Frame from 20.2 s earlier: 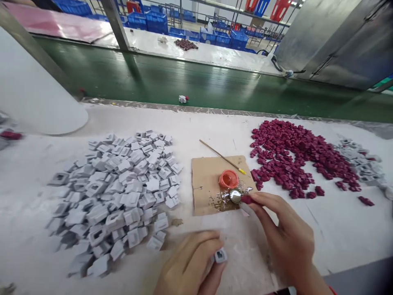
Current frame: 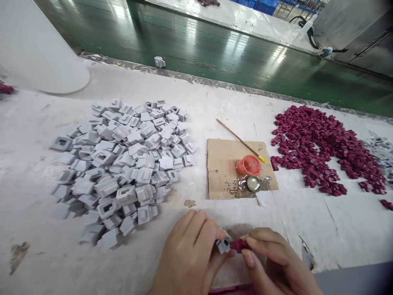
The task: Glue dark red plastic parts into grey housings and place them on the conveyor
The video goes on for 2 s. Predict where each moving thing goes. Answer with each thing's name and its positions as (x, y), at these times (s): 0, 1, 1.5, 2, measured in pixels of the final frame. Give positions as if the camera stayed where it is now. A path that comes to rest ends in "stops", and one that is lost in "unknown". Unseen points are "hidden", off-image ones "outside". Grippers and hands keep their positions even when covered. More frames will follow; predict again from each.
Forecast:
grey plastic housing: (223, 243) (224, 246) (225, 152) (225, 64)
dark red plastic part: hidden (231, 240) (229, 148) (226, 57)

